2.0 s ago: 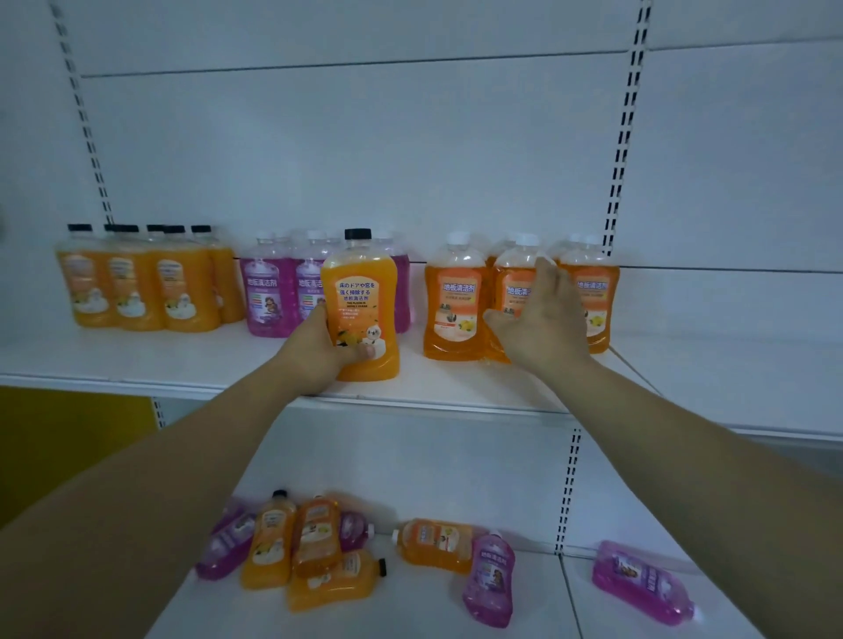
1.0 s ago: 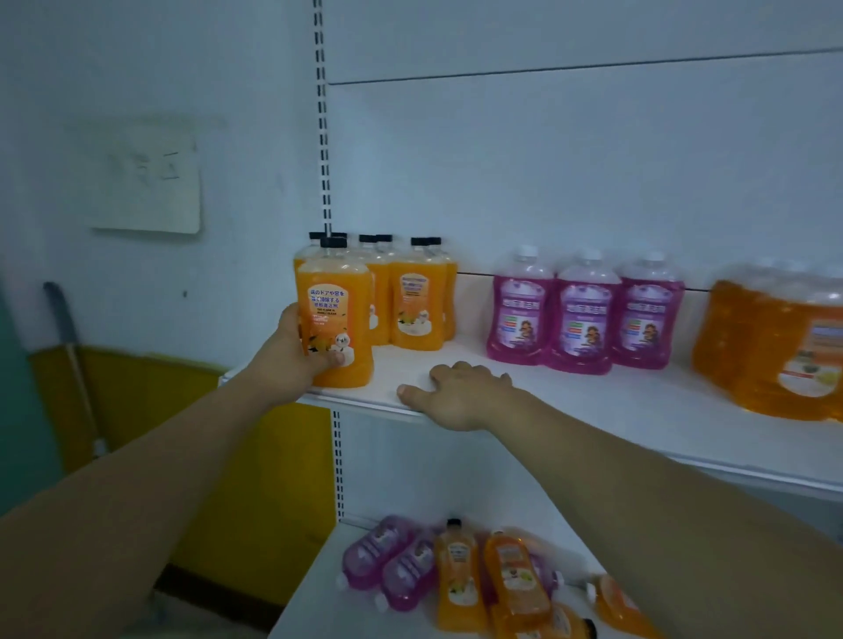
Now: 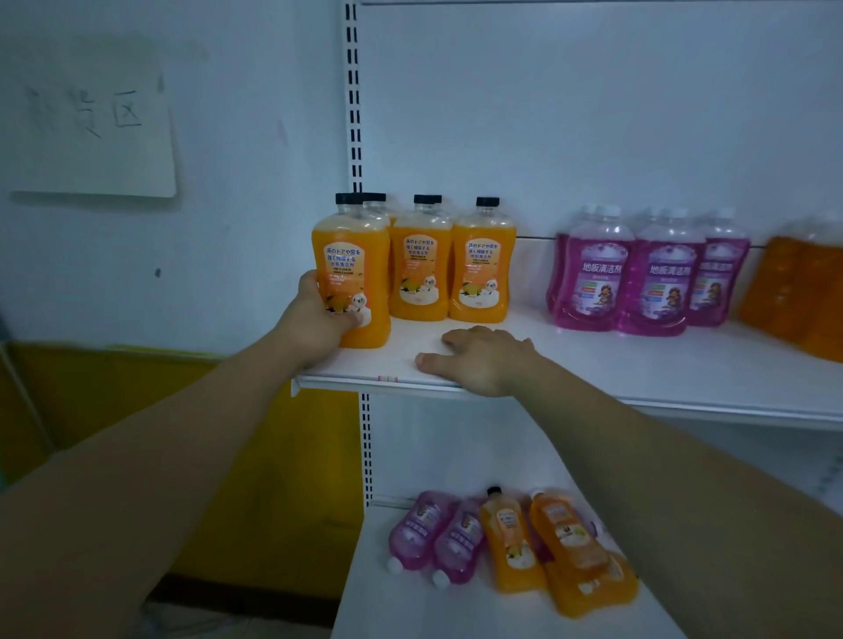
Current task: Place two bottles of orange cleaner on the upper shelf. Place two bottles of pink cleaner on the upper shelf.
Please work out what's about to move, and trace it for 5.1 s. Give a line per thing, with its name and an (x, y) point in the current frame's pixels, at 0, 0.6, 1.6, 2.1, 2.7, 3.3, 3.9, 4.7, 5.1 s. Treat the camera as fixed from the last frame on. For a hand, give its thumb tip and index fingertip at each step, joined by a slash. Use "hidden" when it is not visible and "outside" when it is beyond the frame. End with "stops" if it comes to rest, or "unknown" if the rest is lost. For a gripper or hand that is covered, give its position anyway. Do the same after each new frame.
pink cleaner bottle with white cap: (762, 578) (762, 578) (762, 578) (762, 578) (762, 578) (762, 578) (762, 578) (815, 621) outside
left hand: (367, 305)/(329, 268) (368, 297)/(330, 264) (366, 311)/(321, 267) (423, 388)/(413, 346) outside outside (834, 604)/(793, 583) outside/(762, 595) outside/(784, 622)
right hand: (415, 354)/(445, 336) (416, 355)/(444, 336) (416, 355)/(444, 338) (491, 352)/(517, 335) outside outside outside outside outside

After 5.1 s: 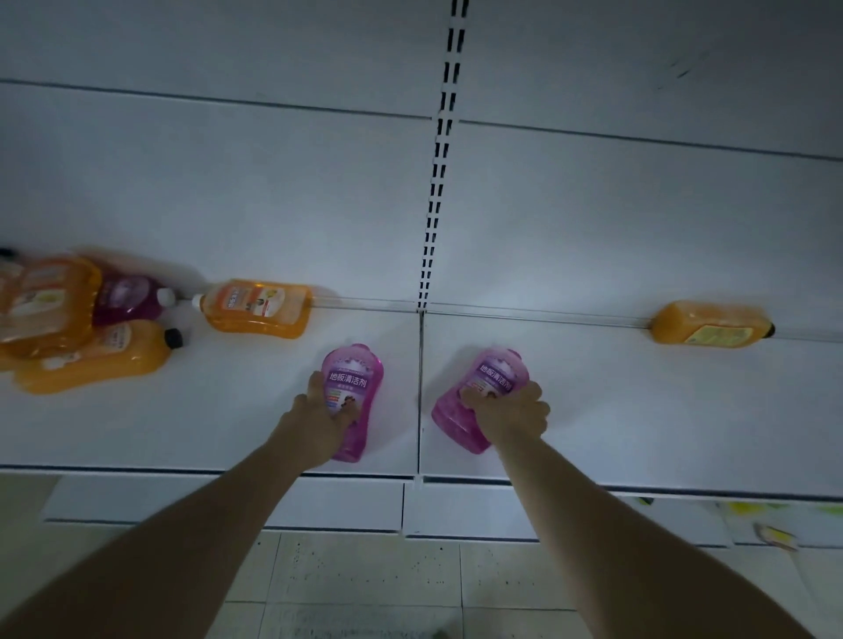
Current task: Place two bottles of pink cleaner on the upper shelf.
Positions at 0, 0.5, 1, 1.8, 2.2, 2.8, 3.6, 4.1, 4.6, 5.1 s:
pink cleaner bottle with white cap: (348, 399) (356, 466) (152, 524) hidden hidden hidden hidden hidden hidden hidden
pink cleaner bottle with white cap: (479, 398) (464, 450) (490, 508) hidden hidden hidden outside outside outside outside
left hand: (360, 404)/(327, 378) (382, 497)/(367, 456) (219, 616)/(211, 424) unknown
right hand: (463, 392)/(517, 392) (431, 485)/(440, 444) (431, 504)/(531, 413) unknown

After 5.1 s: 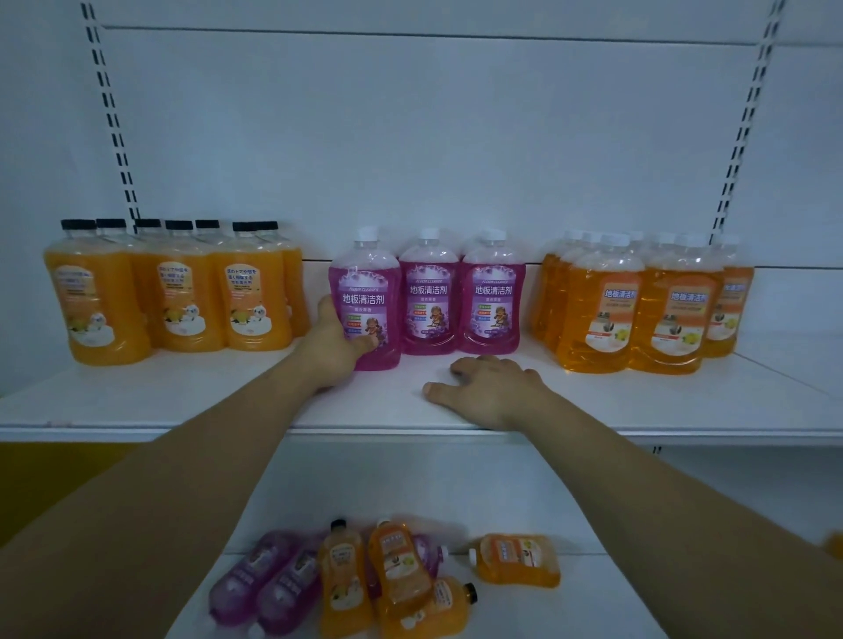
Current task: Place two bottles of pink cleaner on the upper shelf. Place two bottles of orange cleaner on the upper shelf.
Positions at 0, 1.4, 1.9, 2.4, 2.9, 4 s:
orange cleaner bottle with black cap: (344, 582) (344, 582) (344, 582) (341, 577) (332, 632) (82, 617)
orange cleaner bottle with white cap: (398, 564) (398, 564) (398, 564) (392, 554) (388, 588) (215, 612)
left hand: (378, 336)/(346, 296) outside outside (341, 593)/(321, 595) outside outside/(56, 604)
right hand: (423, 384)/(452, 364) (307, 614)/(309, 542) (368, 584)/(393, 556) (386, 564)/(415, 541) (373, 624)/(392, 588) outside/(240, 546)

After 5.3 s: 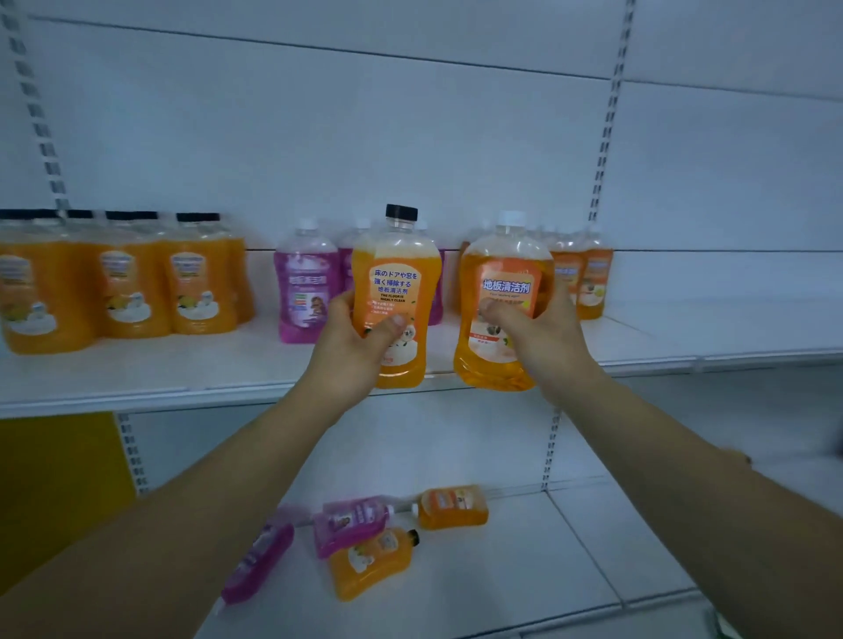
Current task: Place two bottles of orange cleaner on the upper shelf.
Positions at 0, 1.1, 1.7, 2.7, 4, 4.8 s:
orange cleaner bottle with black cap: (395, 302) (508, 293) (511, 293) (477, 295) (83, 298) (100, 290)
orange cleaner bottle with white cap: (504, 306) (629, 286) (615, 281) (630, 272) hidden hidden
left hand: (398, 306)/(375, 288) (539, 313)/(493, 290) (548, 313)/(500, 293) (507, 308)/(465, 294) (108, 313)/(29, 251) (114, 322)/(34, 254)
right hand: (480, 301)/(512, 269) (616, 289)/(634, 265) (598, 295)/(620, 259) (561, 297)/(567, 266) (107, 389)/(161, 351) (112, 377)/(167, 349)

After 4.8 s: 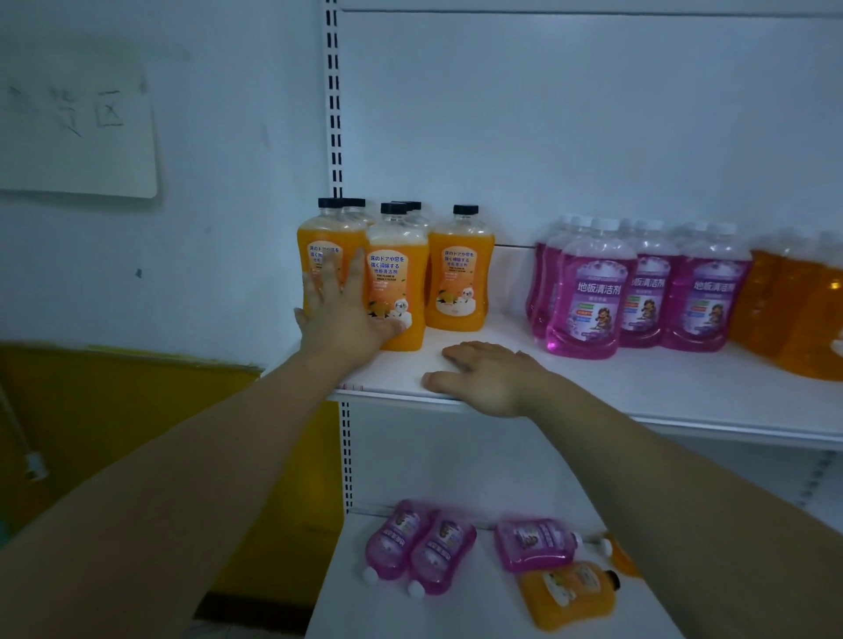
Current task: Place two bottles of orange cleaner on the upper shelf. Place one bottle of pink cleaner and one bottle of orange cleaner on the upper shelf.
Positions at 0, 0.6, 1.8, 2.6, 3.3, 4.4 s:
pink cleaner bottle with white cap: (441, 553) (441, 553) (441, 553) (439, 551) (453, 607) (579, 541)
orange cleaner bottle with black cap: (568, 593) (568, 593) (568, 593) (566, 592) outside (720, 588)
left hand: (405, 315)/(351, 242) (403, 307)/(355, 255) (441, 601)/(437, 554) (449, 601)/(426, 550) (477, 638)/(453, 556) (571, 542)/(581, 496)
right hand: (423, 374)/(443, 346) (423, 374)/(441, 348) (534, 553)/(541, 497) (522, 609)/(541, 581) outside/(568, 632) (715, 604)/(764, 596)

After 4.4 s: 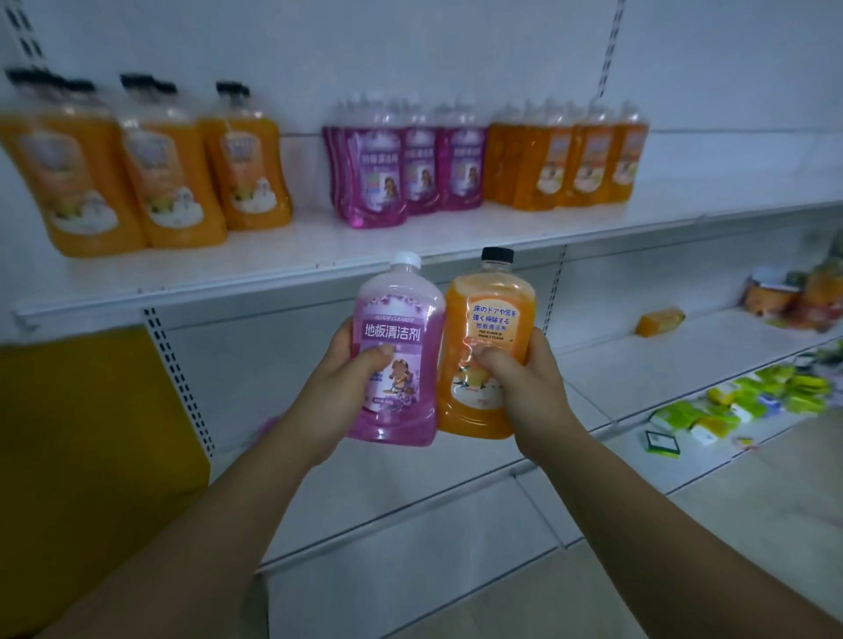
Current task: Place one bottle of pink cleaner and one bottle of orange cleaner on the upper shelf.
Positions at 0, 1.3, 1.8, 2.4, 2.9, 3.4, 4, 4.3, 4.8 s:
pink cleaner bottle with white cap: (396, 353) (443, 178) (429, 171) stops
orange cleaner bottle with black cap: (485, 348) (536, 170) (520, 167) (521, 167) (519, 167) (517, 167) (342, 178) (273, 176) (250, 170)
left hand: (386, 347)/(386, 315) (458, 178)/(411, 145) (432, 178)/(381, 127) (433, 192)/(394, 140) (422, 198)/(390, 147) (413, 219)/(364, 196) (230, 257)/(173, 255) (198, 267)/(157, 254) (198, 262)/(156, 252)
right hand: (473, 346)/(496, 329) (524, 156)/(538, 144) (507, 171)/(521, 147) (501, 183)/(520, 147) (502, 182)/(517, 146) (503, 176)/(510, 149) (327, 193)/(343, 151) (259, 193)/(278, 160) (239, 188)/(261, 167)

